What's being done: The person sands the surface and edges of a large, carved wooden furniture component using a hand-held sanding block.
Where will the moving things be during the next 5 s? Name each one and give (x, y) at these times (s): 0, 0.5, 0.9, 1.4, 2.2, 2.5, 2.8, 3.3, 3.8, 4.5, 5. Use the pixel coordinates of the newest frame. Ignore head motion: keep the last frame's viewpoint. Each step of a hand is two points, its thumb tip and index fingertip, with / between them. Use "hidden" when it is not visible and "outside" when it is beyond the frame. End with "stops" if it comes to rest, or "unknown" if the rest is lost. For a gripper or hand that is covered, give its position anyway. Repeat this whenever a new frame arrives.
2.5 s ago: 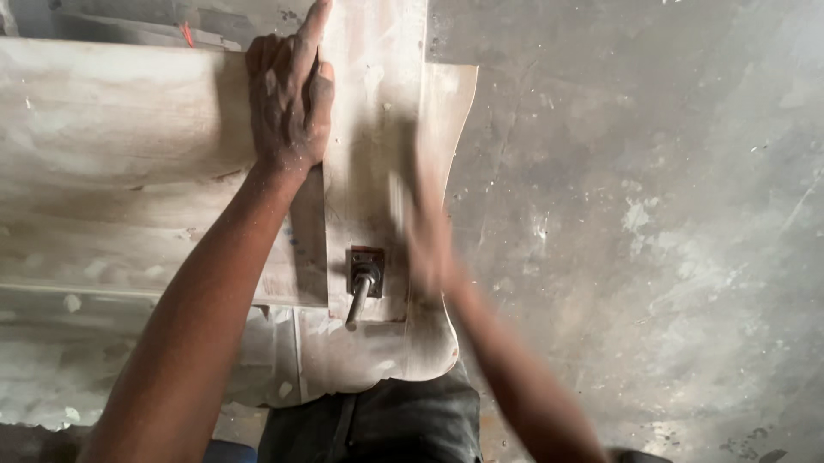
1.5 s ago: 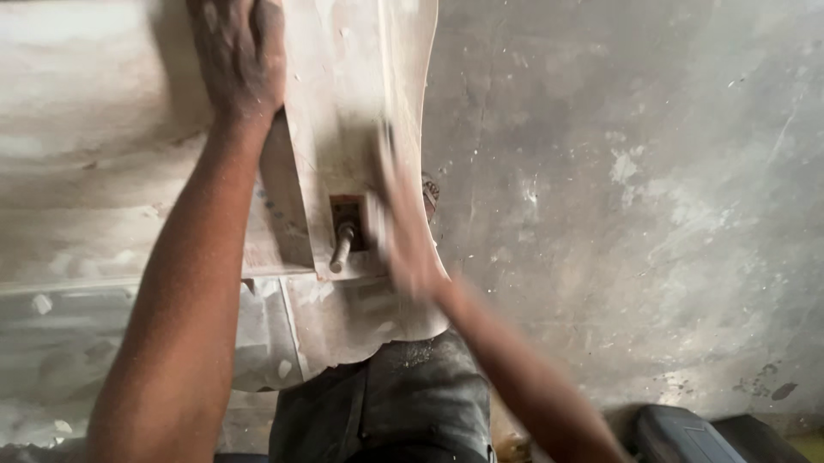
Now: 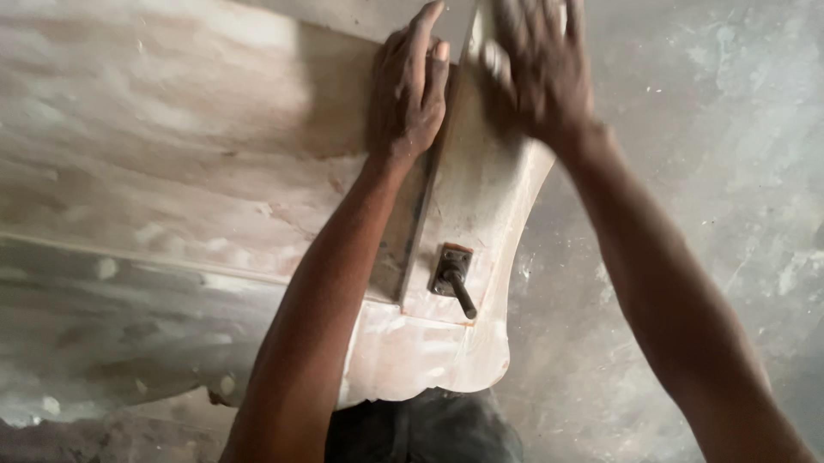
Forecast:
dark hand-held sanding block: hidden (507, 15) (494, 86) (505, 82) (498, 215) (510, 142) (544, 33) (527, 22) (500, 107) (528, 48) (478, 199)
left hand: (434, 39)/(428, 5) (415, 38)/outside (430, 52)/(429, 2) (370, 109)/(346, 50) (360, 111)/(341, 55) (364, 111)/(347, 57) (371, 109)/(351, 55) (368, 118)/(348, 63) (370, 114)/(347, 59) (369, 118)/(350, 62) (364, 111)/(344, 55)

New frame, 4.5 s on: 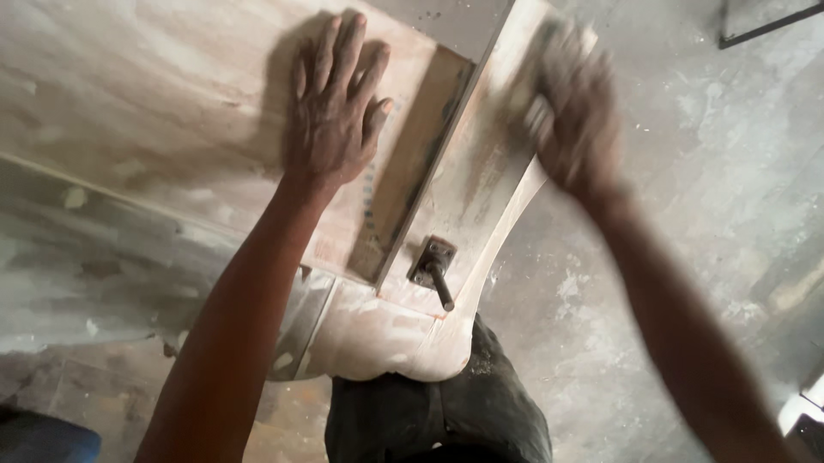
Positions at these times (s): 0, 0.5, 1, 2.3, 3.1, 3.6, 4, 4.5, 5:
dark hand-held sanding block: (554, 71) (475, 205) (489, 167) (530, 13) (526, 154) (539, 135) (477, 231) (461, 223) (438, 211)
right hand: (568, 123)/(522, 102) (547, 144)/(492, 134) (501, 171)/(486, 135) (509, 50)/outside (504, 172)/(520, 119) (564, 153)/(521, 132) (471, 295)/(453, 236) (457, 278)/(433, 225) (446, 268)/(420, 218)

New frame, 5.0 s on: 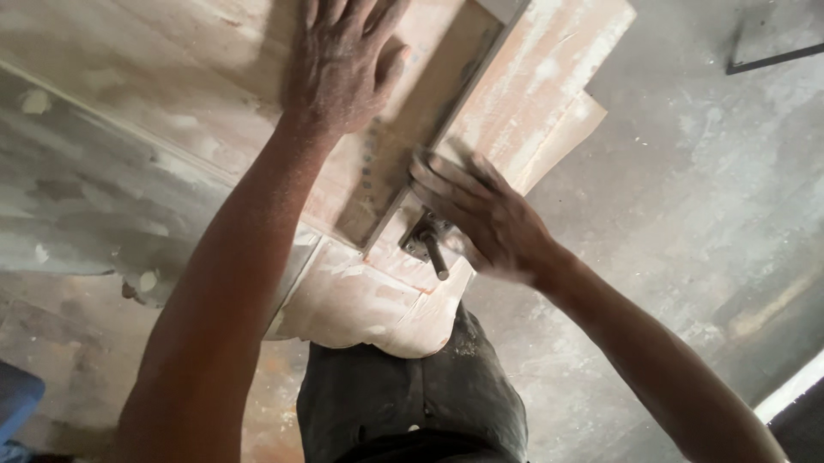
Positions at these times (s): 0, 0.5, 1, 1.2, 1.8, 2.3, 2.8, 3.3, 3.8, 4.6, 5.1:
dark hand-held sanding block: (444, 183) (489, 214) (459, 192) (474, 199) (437, 185) (453, 168) (527, 87) (444, 188) (564, 59) (590, 46) (567, 23)
right hand: (446, 243)/(423, 188) (470, 263)/(449, 208) (448, 247)/(428, 190) (465, 251)/(446, 198) (454, 243)/(416, 196) (467, 188)/(449, 142) (502, 139)/(490, 75) (466, 215)/(447, 179) (516, 126)/(513, 71) (547, 89)/(567, 51) (543, 68)/(535, 40)

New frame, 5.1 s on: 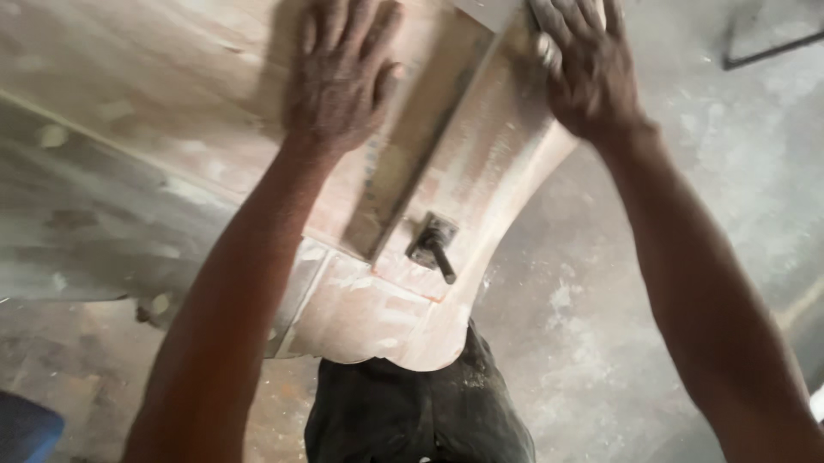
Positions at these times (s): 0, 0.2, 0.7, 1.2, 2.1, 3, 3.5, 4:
dark hand-held sanding block: (551, 23) (451, 183) (500, 191) (509, 216) (394, 314) (387, 237) (413, 194) (400, 211)
left hand: (392, 64)/outside (386, 54)/outside (392, 56)/outside (354, 228)/(380, 227) (340, 202)/(356, 186) (337, 178)/(351, 149) (349, 158)/(361, 127) (329, 152)/(356, 120)
right hand: (532, 68)/(522, 42) (503, 198)/(457, 177) (479, 238)/(489, 191) (507, 253)/(516, 206) (389, 331)/(406, 307) (361, 240)/(384, 191) (386, 204)/(417, 157) (373, 245)/(393, 192)

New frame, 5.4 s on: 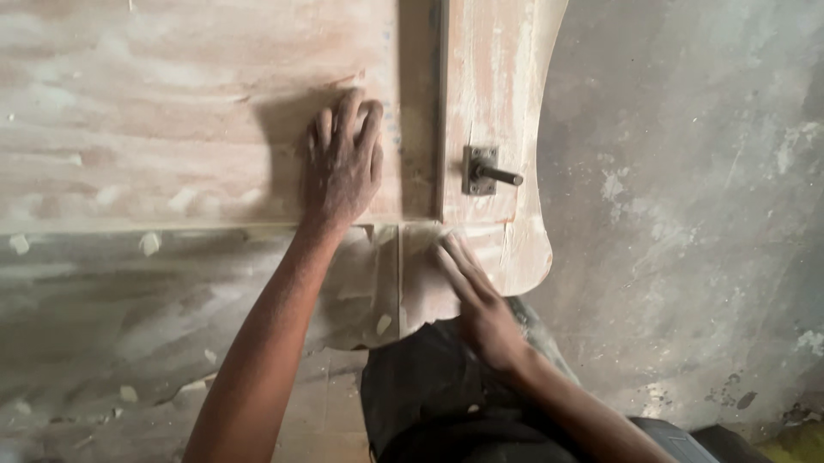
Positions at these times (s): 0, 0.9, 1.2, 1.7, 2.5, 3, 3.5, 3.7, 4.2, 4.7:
dark hand-held sanding block: (461, 268) (499, 233) (466, 216) (477, 231) (469, 215) (512, 222) (511, 211) (511, 161) (516, 133) (516, 114)
left hand: (374, 145)/(371, 107) (414, 223)/(386, 202) (406, 227)/(383, 202) (416, 220)/(384, 200) (383, 229)/(372, 216) (384, 234)/(378, 223) (379, 232)/(353, 224) (428, 243)/(395, 256) (462, 267)/(440, 282) (463, 265)/(440, 282)
right hand: (481, 298)/(449, 245) (521, 240)/(477, 244) (480, 233)/(439, 237) (507, 233)/(463, 243) (494, 237)/(450, 236) (566, 222)/(490, 232) (523, 207)/(497, 239) (535, 167)/(515, 204) (540, 121)/(536, 171) (535, 109)/(528, 160)

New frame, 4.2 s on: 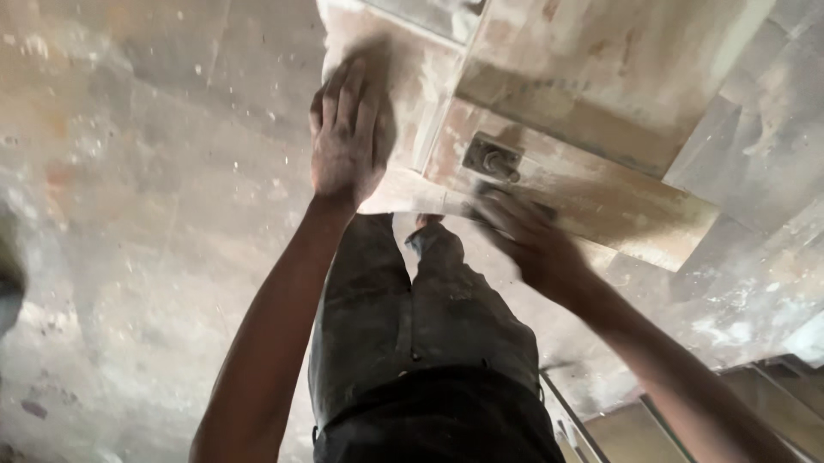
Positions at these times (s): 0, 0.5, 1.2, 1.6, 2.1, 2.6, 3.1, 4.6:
dark hand-held sanding block: (512, 208) (532, 212) (481, 205) (531, 230) (635, 260) (703, 226) (692, 235) (533, 221)
left hand: (381, 116)/(374, 81) (380, 119)/(372, 82) (375, 114)/(372, 90) (372, 115)/(371, 90) (380, 112)/(376, 92) (382, 114)/(374, 91) (387, 121)/(370, 92) (392, 131)/(382, 100)
right hand: (511, 234)/(471, 218) (526, 231)/(484, 213) (476, 236)/(444, 207) (528, 246)/(483, 228) (615, 275)/(589, 257) (656, 234)/(669, 204) (598, 235)/(645, 206) (483, 239)/(527, 197)

